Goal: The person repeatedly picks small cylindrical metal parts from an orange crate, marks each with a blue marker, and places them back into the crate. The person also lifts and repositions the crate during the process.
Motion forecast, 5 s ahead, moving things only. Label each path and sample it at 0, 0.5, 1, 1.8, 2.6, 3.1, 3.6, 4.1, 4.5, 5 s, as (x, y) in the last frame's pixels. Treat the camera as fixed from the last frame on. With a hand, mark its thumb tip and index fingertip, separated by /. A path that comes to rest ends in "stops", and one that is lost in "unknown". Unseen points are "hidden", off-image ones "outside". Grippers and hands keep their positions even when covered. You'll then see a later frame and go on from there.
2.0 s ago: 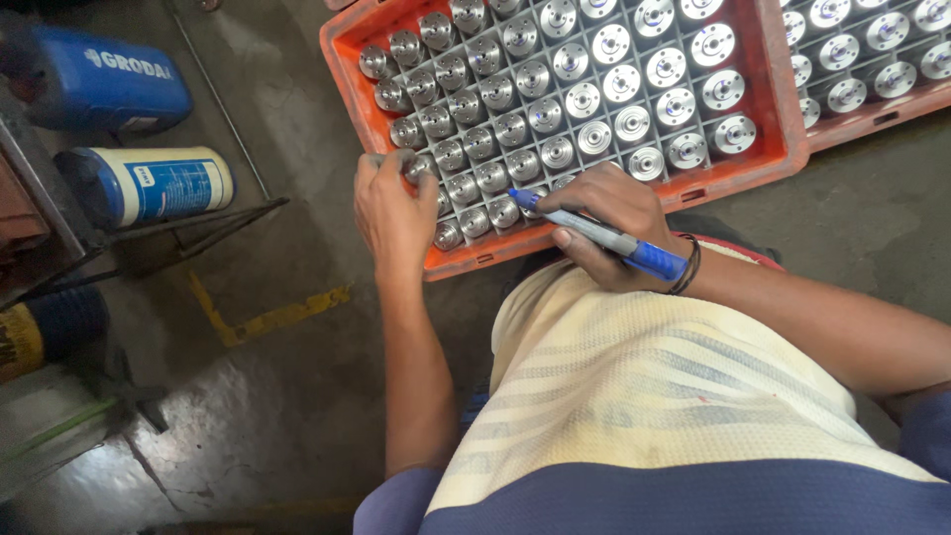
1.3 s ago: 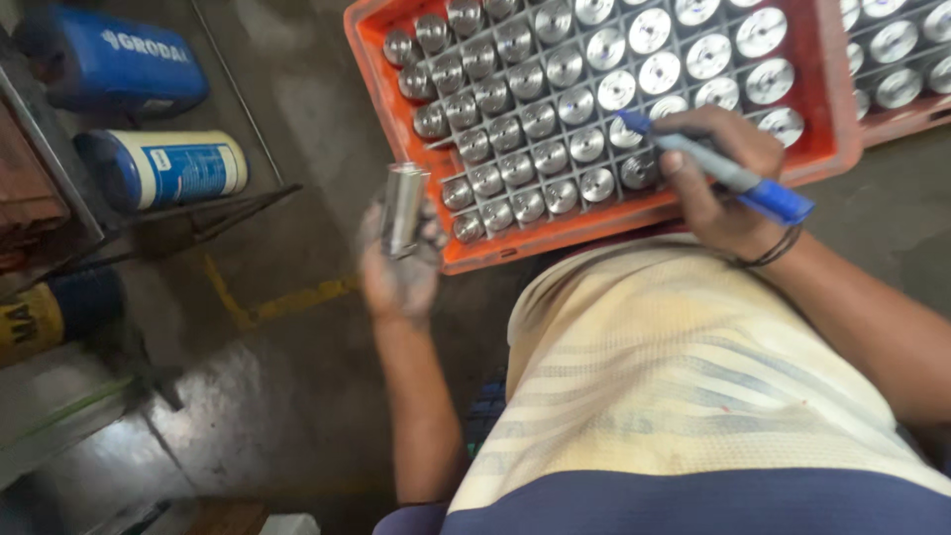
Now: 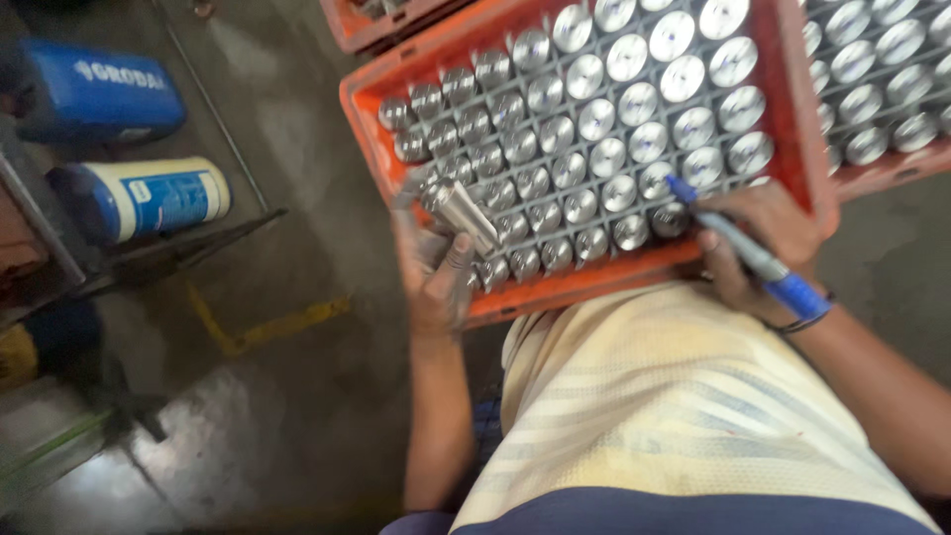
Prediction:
blue and grey marker: (747, 248) (731, 238) (733, 233) (737, 230) (719, 257) (617, 292) (624, 283) (617, 302) (609, 295) (619, 288)
steel cylinder: (469, 203) (469, 203) (469, 203) (469, 203) (469, 203) (463, 205) (456, 208) (447, 211) (501, 218) (462, 215)
steel cylinder: (464, 214) outside (365, 4) stops
steel cylinder: (426, 183) (426, 183) (426, 183) (426, 183) (401, 192) (504, 218) (437, 212) (441, 213) stops
left hand: (467, 234)/(420, 171) outside outside outside (413, 210)/(386, 175) (472, 186)/(494, 177) (451, 228)/(420, 208) (439, 232)/(432, 190) (465, 192)/(487, 176) (475, 220)/(450, 198)
right hand: (707, 220)/(706, 201) (693, 214)/(695, 194) (692, 207)/(695, 190) (698, 203)/(703, 185) (665, 240)/(665, 217) (567, 297)/(561, 280) (585, 274)/(574, 252) (574, 294)/(567, 272) (561, 299)/(554, 282) (577, 279)/(571, 258)

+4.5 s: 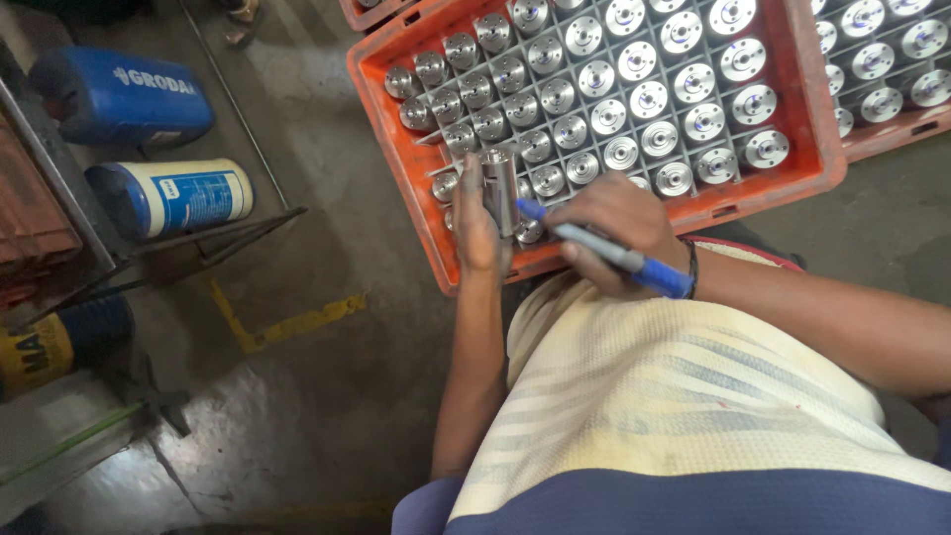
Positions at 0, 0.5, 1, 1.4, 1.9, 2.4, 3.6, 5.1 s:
blue and grey marker: (603, 248) (613, 241) (626, 228) (589, 263) (608, 232) (620, 226) (639, 216) (680, 202)
steel cylinder: (501, 189) (461, 187) (470, 173) stops
steel cylinder: (461, 141) (461, 141) (434, 144) (504, 167) (443, 143) hidden hidden (457, 132)
steel cylinder: (522, 110) (522, 110) (522, 110) (522, 110) (522, 110) (522, 110) (522, 110) (524, 141)
left hand: (464, 164)/(487, 149) (476, 192)/(450, 172) (451, 152)/(416, 129) (474, 146)/(499, 129) (453, 134)/(444, 135) (508, 142)/(465, 123) (492, 144)/(466, 116) (489, 109)/(511, 104)
right hand: (556, 255)/(548, 238) (571, 235)/(564, 213) (581, 225)/(574, 203) (556, 247)/(546, 228) (567, 229)/(557, 208) (583, 218)/(574, 195) (597, 209)/(590, 187) (642, 187)/(638, 163)

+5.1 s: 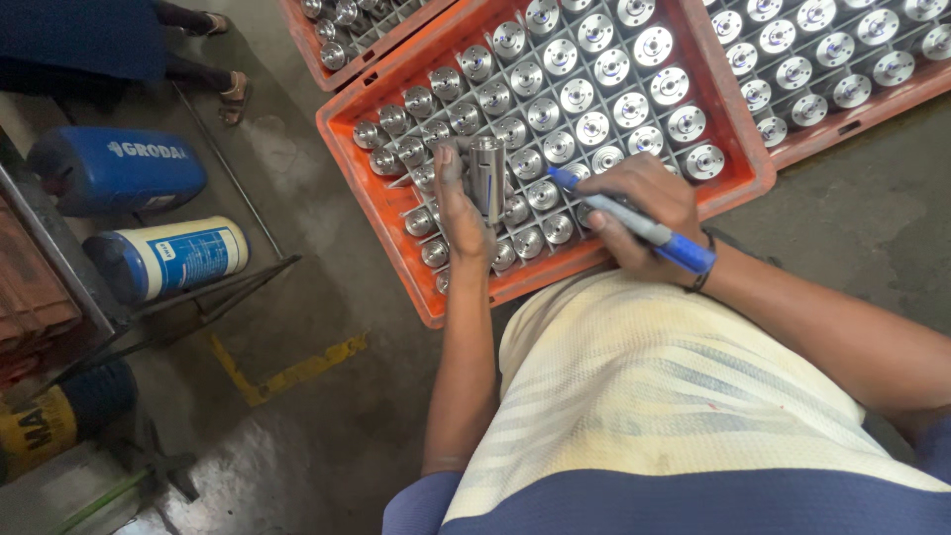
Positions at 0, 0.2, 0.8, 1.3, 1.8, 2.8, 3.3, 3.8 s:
blue and grey marker: (630, 220) (662, 211) (674, 198) (675, 204) (677, 198) (560, 247) (557, 279) (578, 244)
steel cylinder: (487, 178) (462, 156) outside (359, 43) stops
steel cylinder: (383, 162) (383, 162) (383, 162) (383, 162) (383, 162) (462, 201) (458, 216) (392, 166)
left hand: (450, 154)/(471, 147) (453, 135)/(439, 105) outside (353, 48)/outside (300, 18)/outside (429, 174)/(461, 152) (432, 198)/(442, 178) (420, 169)/(391, 146)
right hand: (594, 210)/(587, 188) (625, 201)/(621, 180) (639, 180)/(641, 161) (638, 183)/(643, 165) (641, 179)/(646, 163) (525, 246)/(516, 230) (524, 282)/(509, 264) (542, 243)/(529, 222)

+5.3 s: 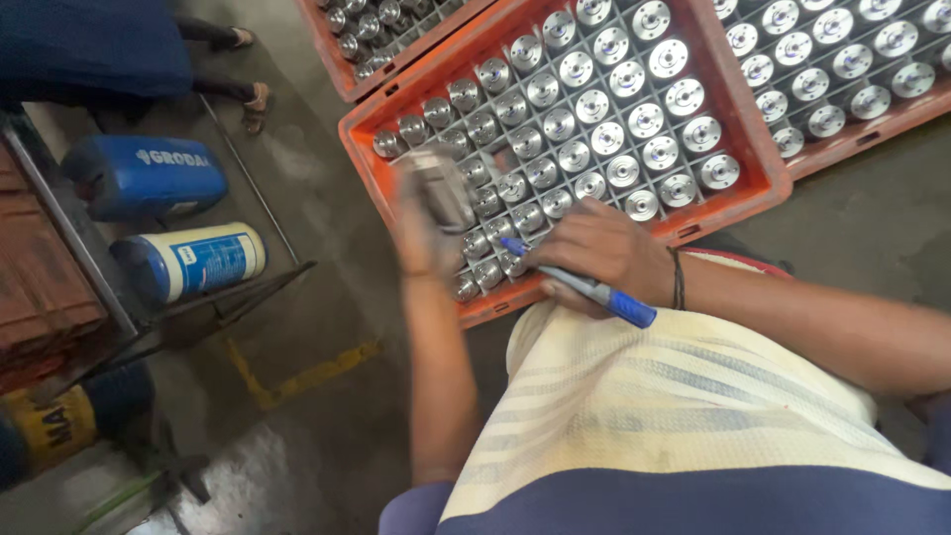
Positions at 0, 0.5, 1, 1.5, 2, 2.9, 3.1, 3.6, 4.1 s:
blue and grey marker: (578, 282) (600, 261) (619, 233) (616, 212) (588, 208) (602, 184) (602, 180) (573, 212) (592, 194)
steel cylinder: (443, 193) (498, 199) (481, 164) hidden hidden hidden hidden hidden hidden
steel cylinder: (455, 143) (455, 143) (473, 147) (489, 150) (504, 153) (458, 125) (457, 125) hidden hidden
steel cylinder: (465, 95) (465, 95) (465, 95) (465, 95) (465, 95) (465, 95) (465, 95) (464, 134) (499, 154)
left hand: (407, 167)/(438, 150) (499, 176)/(498, 156) (487, 167)/(468, 148) (504, 142)/(461, 130) (474, 126)/(499, 120) (479, 123)/(458, 105) (481, 109)/(450, 94) (429, 103)/(466, 95) (496, 129)/(495, 116)
right hand: (549, 281)/(536, 261) (566, 256)/(553, 237) (581, 228)/(574, 205) (578, 207)/(571, 186) (553, 202)/(545, 179) (566, 180)/(559, 156) (565, 178)/(558, 152) (543, 216)/(529, 193) (555, 189)/(547, 170)

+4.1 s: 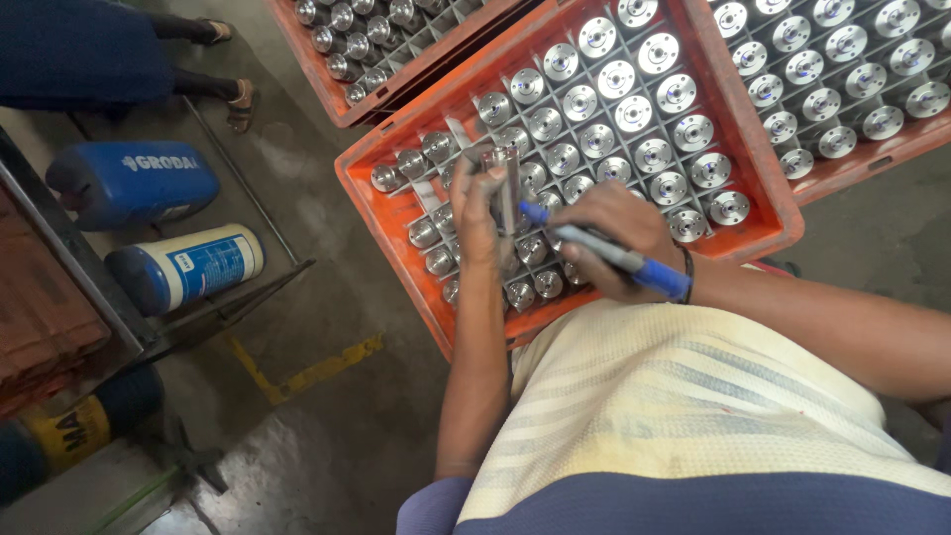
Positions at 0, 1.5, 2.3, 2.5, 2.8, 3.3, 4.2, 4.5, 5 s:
blue and grey marker: (603, 250) (592, 257) (595, 260) (575, 252) (583, 270) (596, 250) (571, 289) (578, 265) (587, 250)
steel cylinder: (502, 190) (466, 126) stops
steel cylinder: (438, 147) (494, 208) (439, 144) stops
steel cylinder: (412, 163) (412, 163) (412, 188) (487, 188) (491, 193) (437, 195) hidden hidden hidden
steel cylinder: hidden hidden hidden (412, 160) (412, 160) (412, 160) (487, 197) (482, 205) (404, 192)
left hand: (500, 167)/(496, 149) (485, 183)/(486, 166) (398, 195)/(406, 162) (450, 169)/(477, 155) (483, 174)/(485, 159) (458, 190)/(432, 167) (454, 171)/(477, 162) (464, 187)/(469, 164) (422, 204)/(390, 182)
right hand: (565, 242)/(557, 225) (551, 255)/(543, 236) (553, 257)/(542, 236) (539, 255)/(528, 241) (553, 272)/(543, 254) (559, 248)/(547, 227) (539, 276)/(530, 259) (539, 266)/(531, 252) (550, 251)/(538, 230)

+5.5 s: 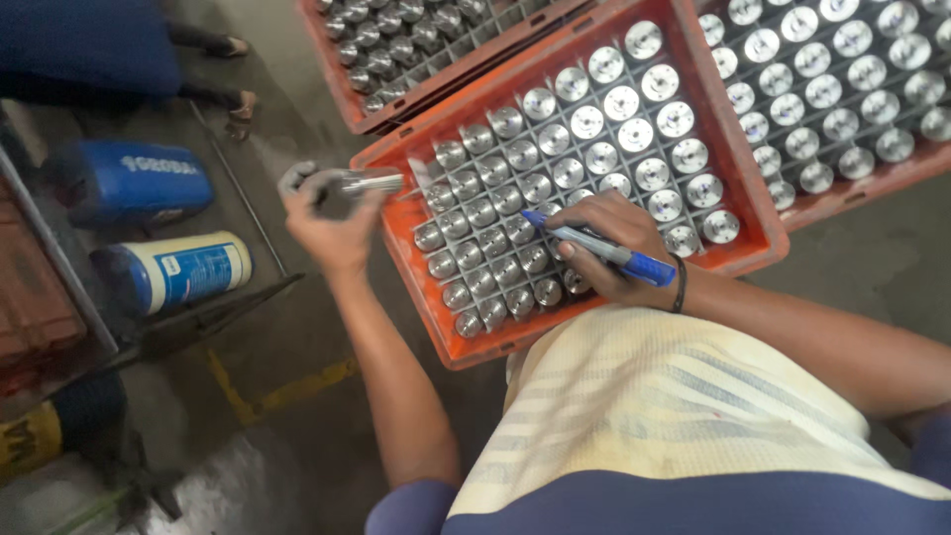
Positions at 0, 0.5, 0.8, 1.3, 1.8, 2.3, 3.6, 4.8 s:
blue and grey marker: (599, 247) (586, 264) (575, 281) (629, 233) (662, 250) (610, 324) (652, 306) (682, 299)
steel cylinder: (361, 186) (488, 213) (486, 215) (413, 176) (424, 171) (424, 171) (424, 171) hidden
steel cylinder: hidden hidden hidden hidden (488, 222) (521, 226) hidden hidden
left hand: (392, 186)/(351, 160) (462, 187)/(484, 182) (464, 195)/(475, 178) (429, 188)/(409, 165) (531, 242)/(502, 219) (490, 203)/(516, 193) (528, 206)/(548, 195) (490, 191)/(468, 174)
right hand: (559, 246)/(550, 224) (548, 262)/(539, 244) (539, 280)/(533, 263) (590, 224)/(586, 203) (623, 242)/(618, 220) (581, 322)/(567, 306) (615, 294)/(612, 276) (643, 285)/(640, 262)

